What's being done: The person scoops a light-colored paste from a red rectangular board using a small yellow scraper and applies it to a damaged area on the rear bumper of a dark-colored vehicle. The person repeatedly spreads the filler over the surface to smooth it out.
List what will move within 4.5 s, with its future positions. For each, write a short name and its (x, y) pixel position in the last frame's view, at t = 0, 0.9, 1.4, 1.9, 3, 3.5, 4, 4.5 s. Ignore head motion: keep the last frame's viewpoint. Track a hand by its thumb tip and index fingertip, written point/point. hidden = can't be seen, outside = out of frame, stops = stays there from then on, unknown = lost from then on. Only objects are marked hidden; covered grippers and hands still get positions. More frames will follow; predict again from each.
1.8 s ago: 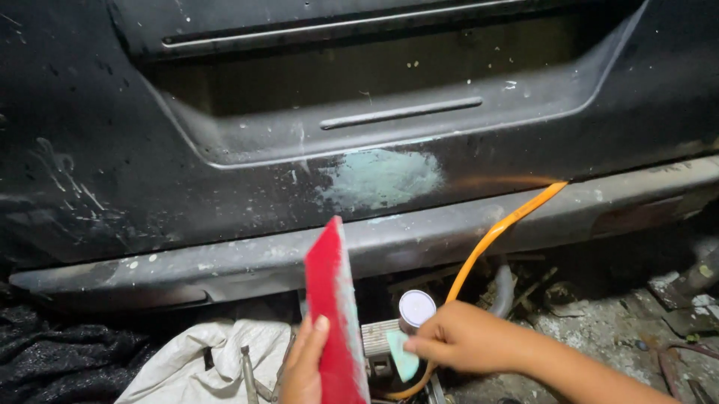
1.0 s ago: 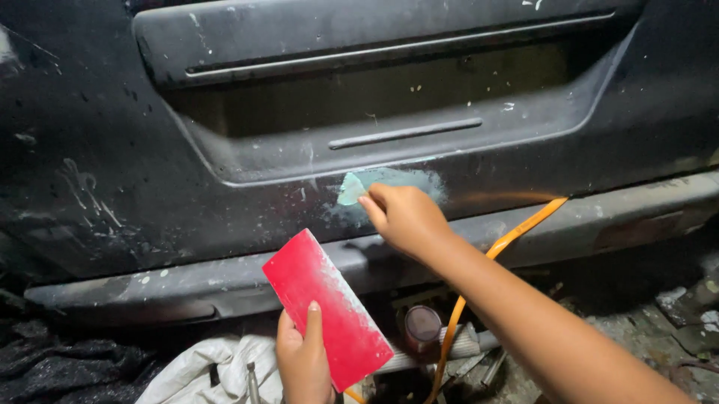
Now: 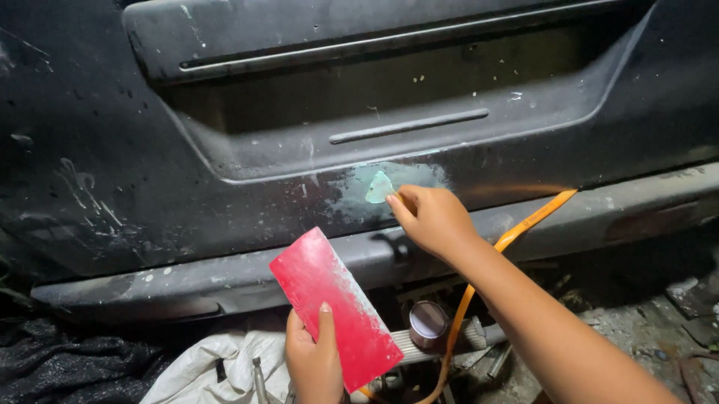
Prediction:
red rectangular board: (336, 310) (334, 317) (327, 318) stops
small yellow scraper: (385, 192) (398, 174) (370, 193) (353, 182) (355, 185) (355, 182) (356, 184) (361, 184)
left hand: (323, 305)/(324, 300) (323, 315)/(321, 309) (316, 315)/(316, 309) stops
right hand: (392, 199)/(413, 218) (407, 183)/(427, 204) (378, 202)/(374, 218) (353, 189)/(348, 213) (356, 193)/(352, 220) (357, 189)/(353, 216) (357, 191)/(356, 220) (363, 191)/(362, 219)

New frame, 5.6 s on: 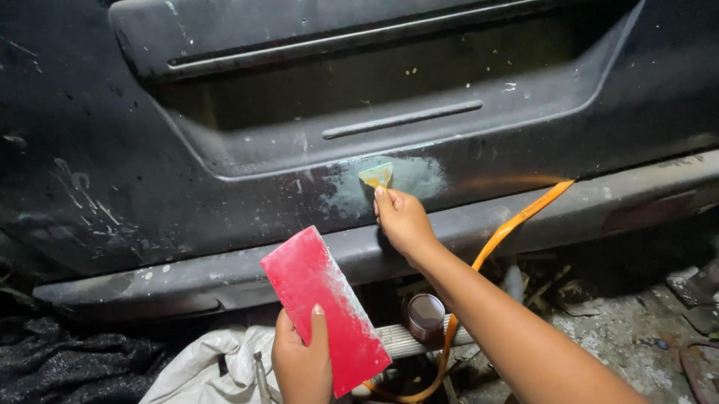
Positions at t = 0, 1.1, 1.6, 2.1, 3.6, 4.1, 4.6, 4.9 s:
red rectangular board: (326, 311) (329, 312) (318, 312) (314, 315) (339, 309) (354, 307) (361, 312) (371, 319)
small yellow scraper: (379, 182) (382, 178) (362, 174) (356, 186) (397, 180) (403, 219) (433, 216) (424, 257)
left hand: (315, 308)/(314, 304) (319, 309)/(317, 304) (308, 310)/(307, 305) (304, 312)/(300, 308) (330, 308)/(326, 304) (346, 308)/(341, 304) (351, 308)/(353, 305) (360, 309)/(361, 306)
right hand: (380, 189)/(381, 215) (385, 186)/(390, 214) (365, 182)/(368, 213) (359, 195)/(366, 224) (398, 189)/(399, 216) (407, 225)/(413, 248) (443, 210)/(451, 248) (439, 249)/(433, 260)

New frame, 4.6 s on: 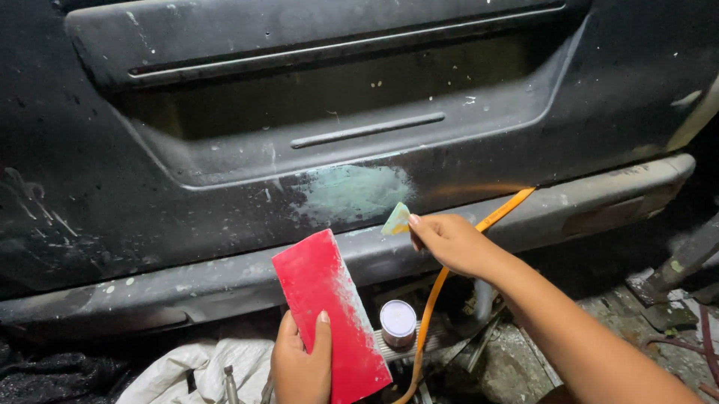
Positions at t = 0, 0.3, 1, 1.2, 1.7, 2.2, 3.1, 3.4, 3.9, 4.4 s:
red rectangular board: (331, 320) (342, 327) (360, 338) (358, 341) (318, 334) (278, 333) (274, 333) (278, 333) (285, 330) (285, 332)
small yellow scraper: (402, 222) (394, 263) (386, 287) (383, 288) (362, 226) (311, 192) (304, 205) (334, 183) (338, 176) (325, 184)
left hand: (322, 316)/(324, 312) (330, 316)/(332, 313) (343, 316)/(352, 305) (343, 317)/(353, 307) (301, 321)/(311, 313) (259, 323)/(269, 315) (253, 321)/(261, 312) (257, 323)/(265, 316) (266, 323)/(273, 319) (266, 323)/(271, 318)
right hand: (411, 217)/(420, 254) (408, 254)/(403, 266) (392, 286)/(400, 297) (388, 288)/(400, 303) (378, 231)/(369, 245) (323, 208)/(319, 212) (306, 215)/(302, 244) (338, 192)/(331, 216) (345, 192)/(353, 209) (336, 200)/(349, 215)

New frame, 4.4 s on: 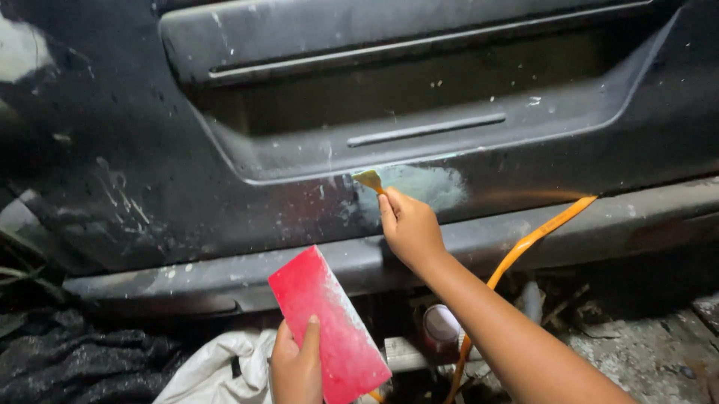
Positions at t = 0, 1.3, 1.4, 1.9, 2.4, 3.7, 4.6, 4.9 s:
red rectangular board: (329, 328) (334, 323) (339, 321) (361, 310) (392, 326) (398, 333) (395, 332) (406, 337)
small yellow scraper: (373, 184) (362, 248) (358, 258) (379, 272) (435, 264) (414, 301) (463, 253) (459, 250)
left hand: (312, 318)/(316, 313) (314, 310)/(321, 303) (317, 311)/(324, 299) (340, 300)/(347, 284) (378, 311)/(383, 294) (392, 328)/(407, 302) (385, 321)/(397, 303) (396, 324)/(405, 303)
right hand: (383, 200)/(395, 216) (375, 244)/(375, 261) (372, 253)/(370, 263) (389, 279)/(401, 292) (446, 255)/(462, 300) (422, 290)/(449, 336) (480, 254)/(485, 299) (476, 248)/(485, 292)

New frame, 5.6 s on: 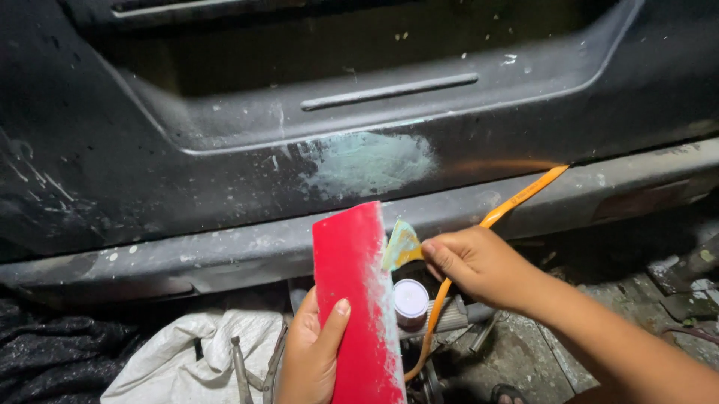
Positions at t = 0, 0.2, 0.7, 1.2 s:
red rectangular board: (358, 314) (344, 304) (363, 313) (364, 314)
small yellow scraper: (410, 249) (390, 297) (416, 222) (405, 230)
left hand: (346, 302)/(351, 279) (329, 298)/(337, 276) (353, 299)/(365, 278) (354, 301)/(370, 279)
right hand: (424, 247)/(445, 281) (404, 293)/(431, 311) (431, 218)/(444, 267) (420, 227)/(432, 271)

